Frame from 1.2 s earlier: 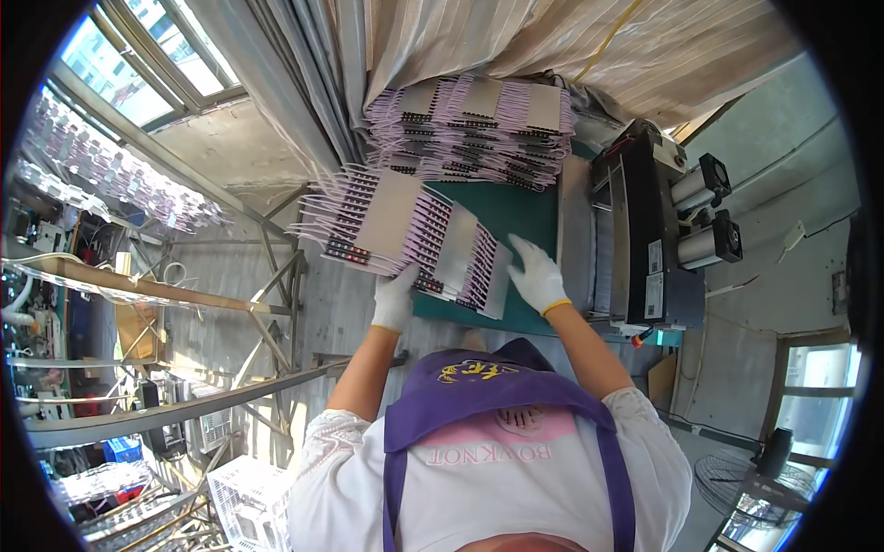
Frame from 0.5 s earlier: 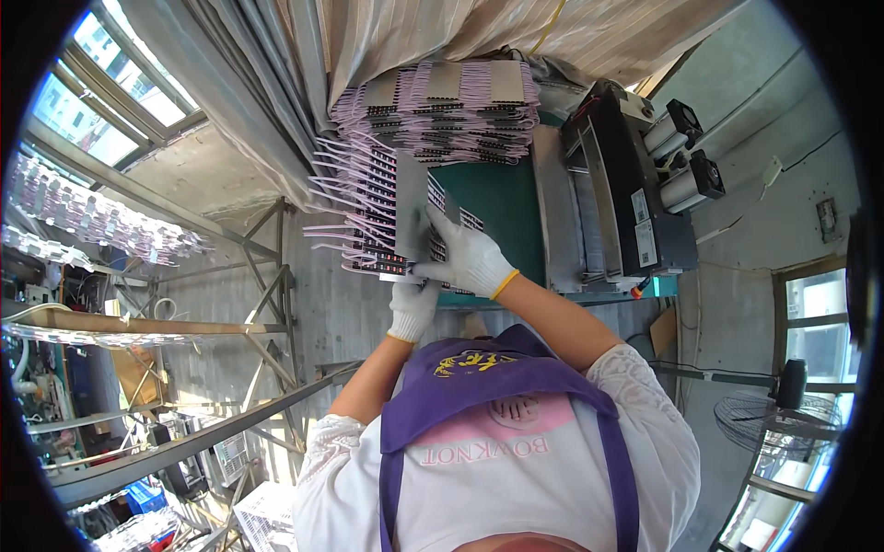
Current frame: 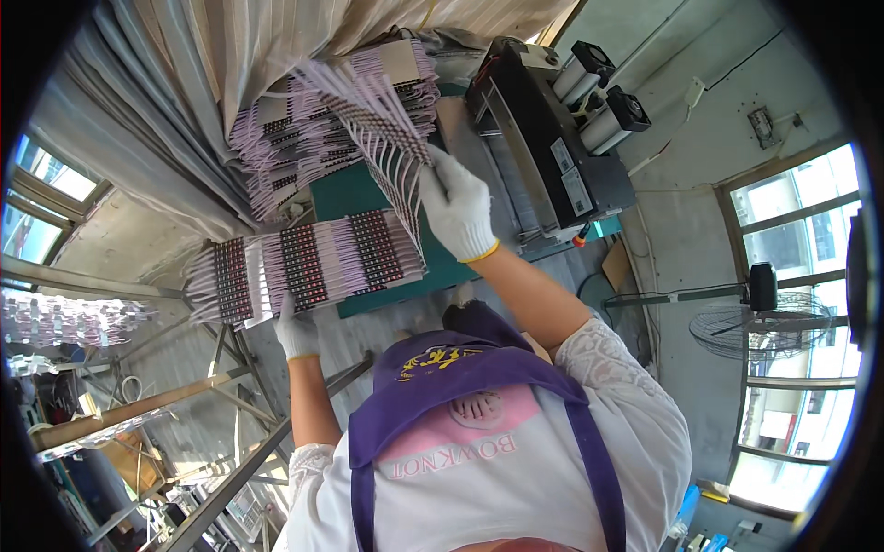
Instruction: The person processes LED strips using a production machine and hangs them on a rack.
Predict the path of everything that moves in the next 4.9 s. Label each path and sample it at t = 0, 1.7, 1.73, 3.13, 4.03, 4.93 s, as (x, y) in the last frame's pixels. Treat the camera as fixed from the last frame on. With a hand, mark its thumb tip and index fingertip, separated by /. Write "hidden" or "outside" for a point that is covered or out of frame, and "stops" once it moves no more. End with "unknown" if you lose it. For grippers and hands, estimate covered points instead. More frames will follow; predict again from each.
wired LED module strip sheet: (370, 235) (420, 192) (423, 192) (437, 213) (445, 210) (422, 206)
left hand: (290, 295)/(286, 279) (414, 212)/(417, 196) (413, 215)/(416, 198) (454, 226)/(452, 214) (485, 270)/(471, 227) (438, 243)/(407, 229)
right hand: (425, 172)/(423, 149) (459, 209)/(463, 196) (466, 207)/(467, 196) (583, 239)/(581, 232) (553, 200)/(559, 183) (556, 246)/(555, 222)

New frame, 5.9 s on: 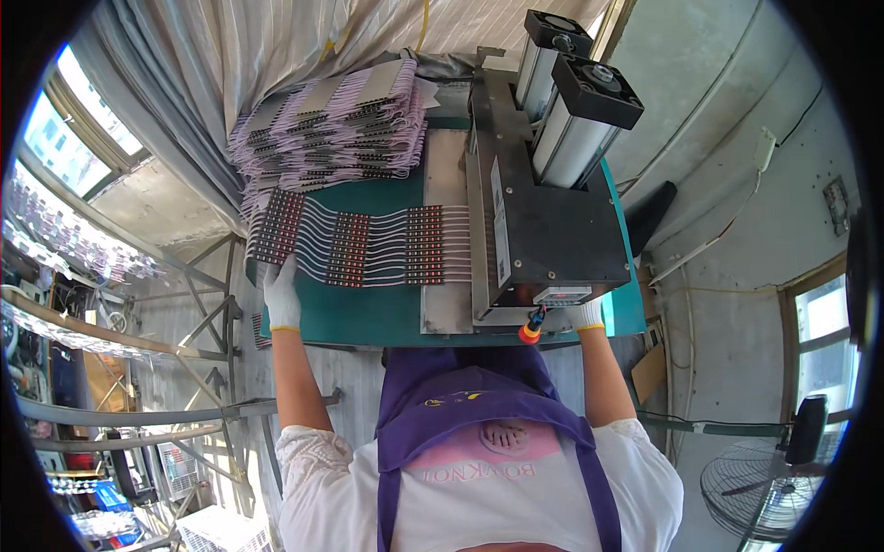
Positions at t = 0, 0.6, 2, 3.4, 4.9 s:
wired LED module strip sheet: (384, 248) (397, 240) (402, 242) (399, 250) (395, 242)
left hand: (290, 258)/(288, 246) (335, 255)/(340, 249) (440, 334)/(432, 281) (296, 254)/(288, 242) (413, 311)/(394, 275)
right hand: (573, 274)/(574, 263) (591, 257)/(591, 252) (555, 331)/(565, 302) (583, 273)/(581, 256) (550, 340)/(556, 306)

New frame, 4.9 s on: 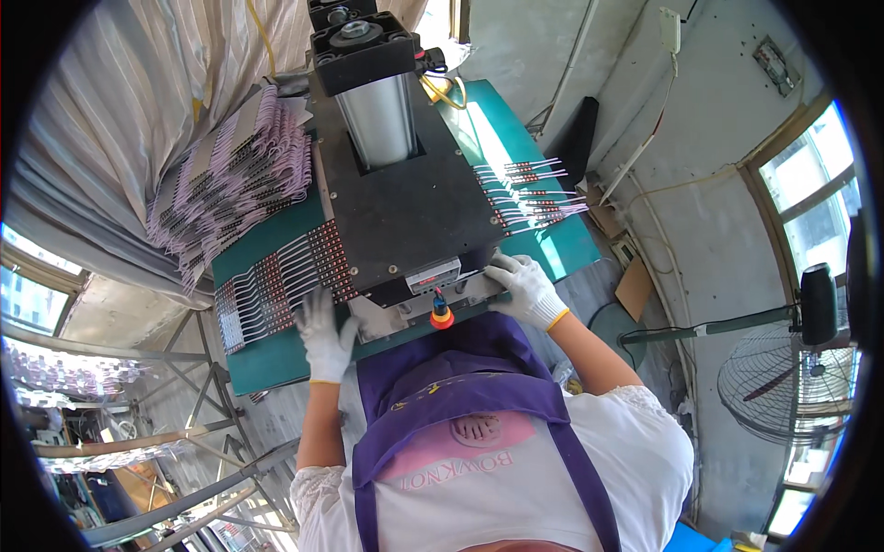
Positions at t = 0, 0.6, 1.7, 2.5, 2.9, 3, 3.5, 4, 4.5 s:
wired LED module strip sheet: (315, 265) (315, 271) (336, 260) (328, 262) (325, 268) (326, 270) (331, 264) (323, 268) (336, 259)
left hand: (355, 323)/(326, 295) (233, 340)/(236, 332) (313, 316)/(304, 309) (395, 341)/(372, 302) (321, 313)/(293, 300) (319, 315)/(294, 301) (232, 336)/(236, 327) (229, 323)/(237, 320) (343, 319)/(327, 315)
right hand: (499, 304)/(491, 269) (511, 214)/(502, 196) (582, 190)/(579, 182) (501, 303)/(491, 269) (508, 270)/(498, 253) (515, 244)/(501, 225) (515, 220)/(505, 205) (520, 211)/(509, 198) (581, 206)/(572, 194)

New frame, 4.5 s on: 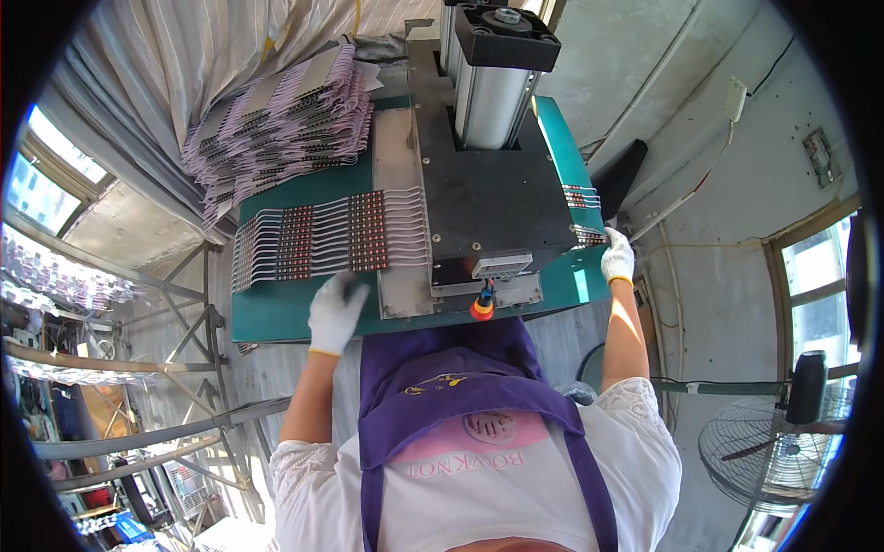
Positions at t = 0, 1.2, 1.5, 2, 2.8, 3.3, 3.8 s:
left hand: (365, 291)/(348, 284) (407, 306)/(385, 254) (347, 280)/(319, 256) (226, 288)/(233, 275) (267, 266)/(271, 259) (410, 326)/(397, 270) (411, 322)/(396, 270)
right hand: (614, 241)/(608, 227) (544, 264)/(541, 239) (544, 234)/(537, 210) (542, 236)/(536, 209) (601, 229)/(599, 216) (595, 246)/(598, 228) (521, 311)/(524, 278)

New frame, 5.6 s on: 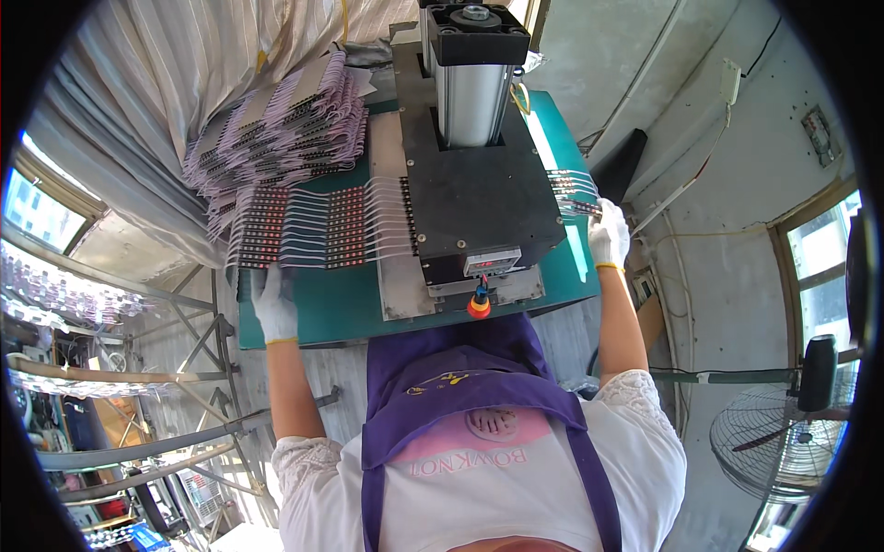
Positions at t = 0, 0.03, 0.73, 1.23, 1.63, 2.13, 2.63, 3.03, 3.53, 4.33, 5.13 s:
wired LED module strip sheet: (348, 226) (352, 230) (367, 230) (367, 233) (367, 236) (367, 237) (356, 241) (353, 238) (366, 235) stops
left hand: (275, 266)/(265, 250) (284, 267)/(275, 252) (410, 328)/(391, 268) (409, 327)/(392, 270) (383, 288)/(350, 255) (304, 279)/(271, 277) (235, 275)/(246, 264) (246, 264)/(244, 255) (410, 314)/(396, 270) (371, 279)/(339, 252) (242, 287)/(249, 275)
right hand: (590, 217)/(594, 202) (599, 216)/(604, 201) (526, 302)/(522, 268) (521, 307)/(520, 273) (543, 267)/(540, 244) (548, 236)/(543, 215) (546, 238)/(541, 221) (561, 222)/(555, 204) (588, 235)/(593, 212) (527, 308)/(530, 269) (545, 237)/(544, 218)

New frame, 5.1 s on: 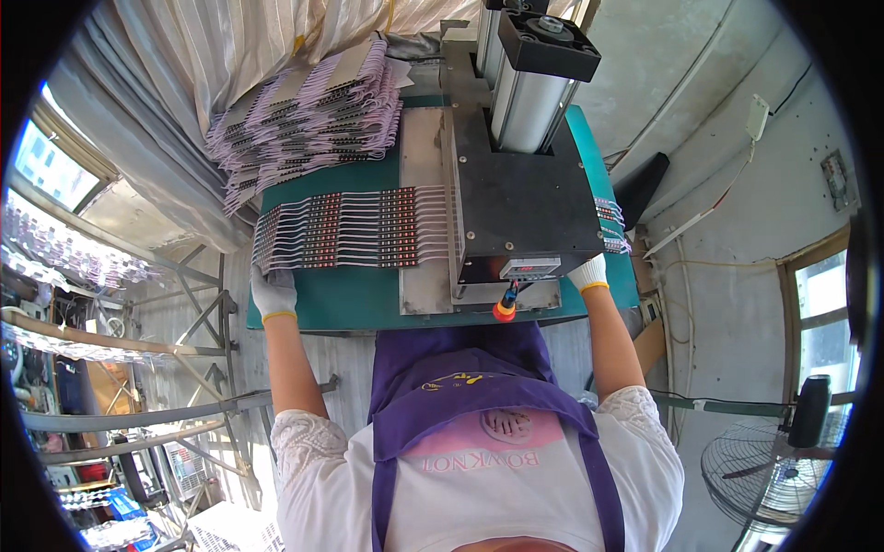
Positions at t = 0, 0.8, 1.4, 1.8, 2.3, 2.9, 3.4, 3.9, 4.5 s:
left hand: (256, 263)/(265, 251) (316, 255)/(322, 252) (432, 324)/(423, 267) (433, 322)/(426, 271) (362, 269)/(337, 249) (255, 272)/(262, 264) (268, 255)/(262, 243) (339, 258)/(347, 265) (427, 324)/(416, 263)
right hand: (565, 250)/(567, 231) (619, 232)/(620, 218) (592, 261)/(602, 232) (542, 317)/(541, 281) (544, 305)/(544, 277) (568, 245)/(564, 227) (569, 245)/(567, 222) (626, 252)/(627, 242) (543, 318)/(545, 278)

